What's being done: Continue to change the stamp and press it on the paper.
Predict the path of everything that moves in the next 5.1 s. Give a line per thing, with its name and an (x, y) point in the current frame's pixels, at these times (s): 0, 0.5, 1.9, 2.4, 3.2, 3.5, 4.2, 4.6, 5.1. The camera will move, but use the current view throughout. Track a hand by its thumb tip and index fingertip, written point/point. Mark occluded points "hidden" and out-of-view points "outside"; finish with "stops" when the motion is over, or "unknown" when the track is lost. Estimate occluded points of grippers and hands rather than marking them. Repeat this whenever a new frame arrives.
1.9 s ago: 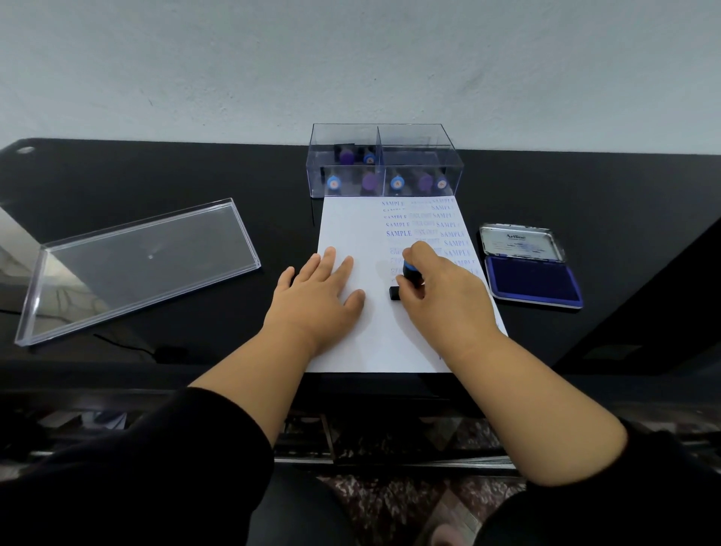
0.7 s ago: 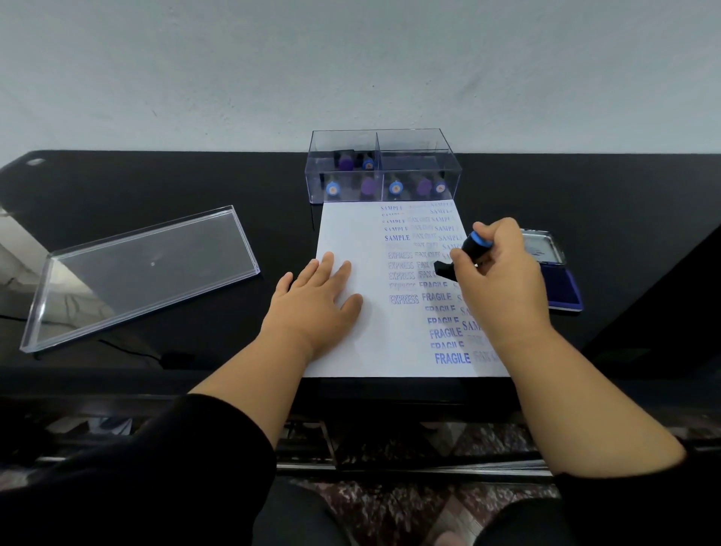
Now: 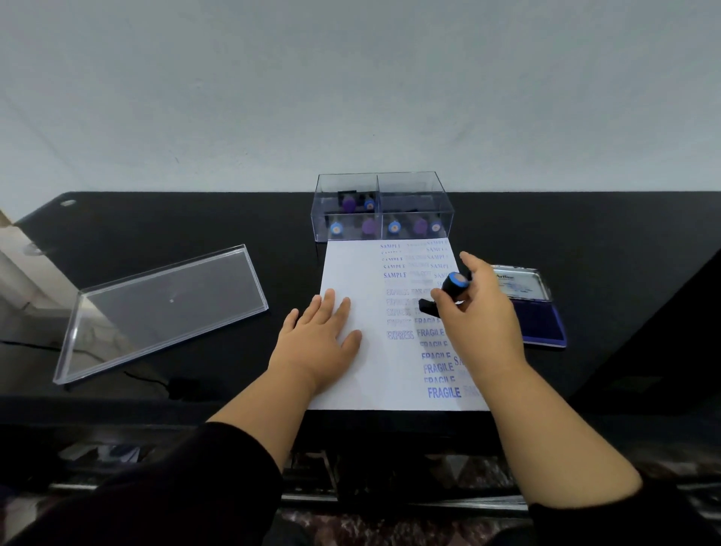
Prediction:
black rubber stamp with blue cap: (449, 293) (450, 271) (330, 187) (334, 200) hidden hidden hidden (329, 202) (329, 202)
black rubber stamp with blue cap: (394, 225) (394, 225) (394, 225) (394, 225) (394, 225) (394, 225) (398, 206) (404, 185) (487, 237)
left hand: (354, 323)/(347, 290) (351, 291)/(343, 261) (316, 203)/(319, 194) (318, 200)/(318, 188) (373, 194)/(364, 180) (375, 198)/(368, 182) (375, 199)/(366, 183) (367, 215)/(354, 192) (370, 300)/(362, 272)
right hand: (435, 287)/(454, 253) (434, 273)/(441, 256) (322, 196)/(322, 187) (330, 201)/(321, 197) (389, 195)/(391, 196) (388, 214)/(385, 217) (398, 208)/(386, 208) (404, 191)/(406, 184) (475, 245)/(475, 227)

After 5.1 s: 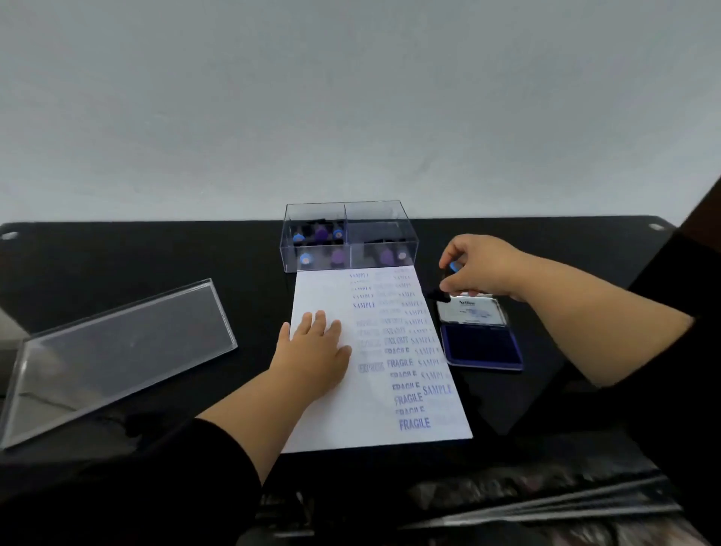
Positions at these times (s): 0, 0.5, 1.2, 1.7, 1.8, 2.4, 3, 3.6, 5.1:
black rubber stamp with blue cap: (451, 277) (484, 328) (486, 336) (477, 333) (461, 338) (392, 359) (376, 370) (395, 355) (426, 335)
left hand: (343, 339)/(333, 310) (344, 372)/(335, 338) (347, 373)/(339, 339) (346, 373)/(331, 336) (345, 373)/(331, 335) (338, 363)/(328, 329) stops
right hand: (440, 286)/(439, 267) (477, 329)/(481, 312) (482, 336)/(480, 311) (471, 332)/(470, 309) (457, 335)/(457, 312) (381, 362)/(384, 338) (366, 372)/(363, 344) (385, 359)/(389, 334) (414, 333)/(424, 314)

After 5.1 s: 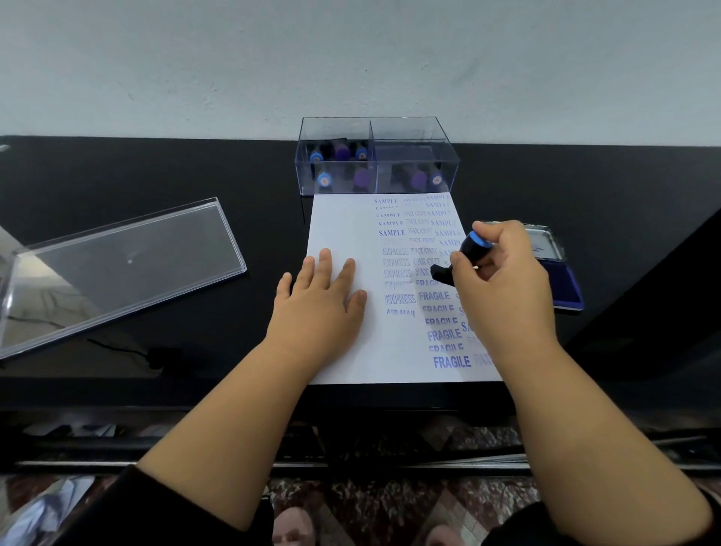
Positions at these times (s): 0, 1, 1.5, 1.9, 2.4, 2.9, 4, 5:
black rubber stamp with blue cap: (469, 254) (548, 256) (538, 260) (530, 254) (445, 283) (414, 301) (492, 270) (498, 268)
left hand: (357, 285)/(348, 252) (354, 282)/(350, 250) (355, 284)/(350, 251) (354, 296)/(348, 260) (343, 305)/(337, 267) stops
right hand: (455, 250)/(469, 228) (540, 257)/(543, 236) (536, 261)/(535, 242) (527, 254)/(525, 234) (436, 284)/(436, 257) (404, 303)/(402, 274) (477, 269)/(485, 246) (482, 263)/(496, 238)

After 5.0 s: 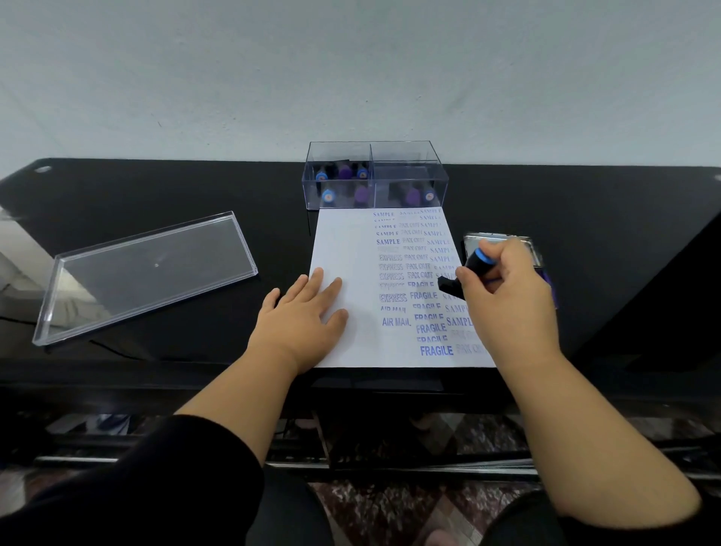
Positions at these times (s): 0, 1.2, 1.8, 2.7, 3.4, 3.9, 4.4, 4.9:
black rubber stamp with blue cap: (474, 269) (513, 262) (519, 277) (418, 302) (402, 319) (433, 296) (473, 279) (471, 280)
right hand: (461, 265)/(472, 243) (506, 263)/(506, 245) (518, 279)/(516, 262) (407, 303)/(410, 280) (393, 318)/(392, 296) (420, 299)/(425, 274) (460, 279)/(470, 258) (458, 279)/(468, 258)

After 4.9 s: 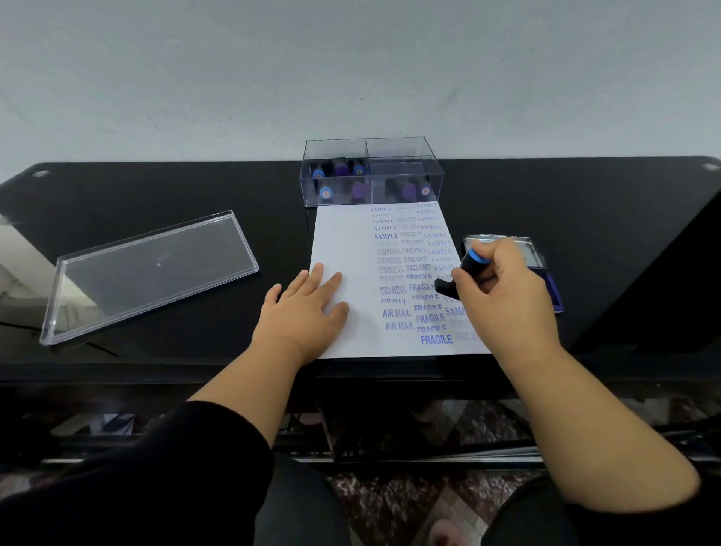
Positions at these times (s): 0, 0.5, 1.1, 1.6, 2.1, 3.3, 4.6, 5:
black rubber stamp with blue cap: (469, 269) (496, 261) (515, 266) (514, 268) (451, 289) (406, 322) (459, 285) (472, 270)
right hand: (455, 269)/(464, 248) (488, 261)/(492, 242) (511, 266)/(510, 251) (510, 266)/(509, 253) (441, 287)/(444, 268) (395, 319)/(395, 302) (447, 284)/(454, 264) (462, 270)/(468, 253)

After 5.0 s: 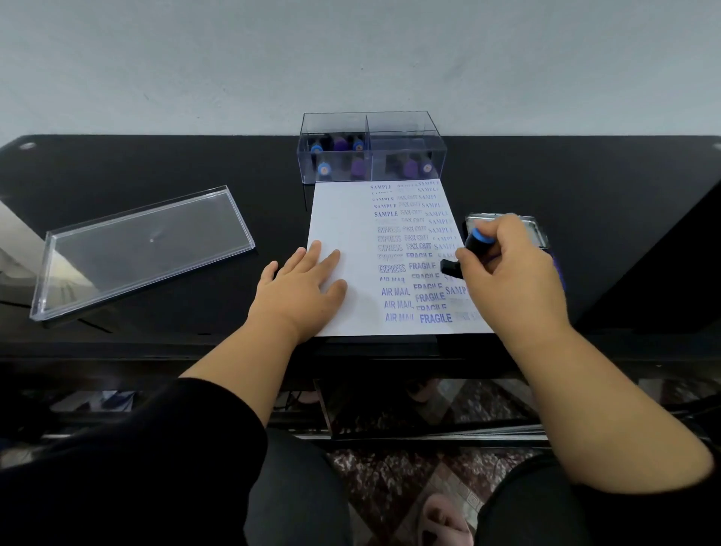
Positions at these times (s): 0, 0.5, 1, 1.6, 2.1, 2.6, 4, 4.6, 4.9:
black rubber stamp with blue cap: (474, 248) (517, 246) (502, 228) (483, 184) (481, 172) (399, 150) (354, 168) (391, 148) (392, 148)
left hand: (339, 276)/(337, 246) (340, 276)/(337, 245) (340, 275)/(337, 244) (344, 226)/(339, 202) (341, 218)/(336, 194) stops
right hand: (464, 248)/(471, 231) (511, 243)/(516, 229) (501, 228)/(504, 220) (481, 184)/(485, 176) (479, 170)/(482, 159) (393, 148)/(396, 134) (351, 168)/(349, 154) (387, 147)/(391, 132) (387, 147)/(391, 134)

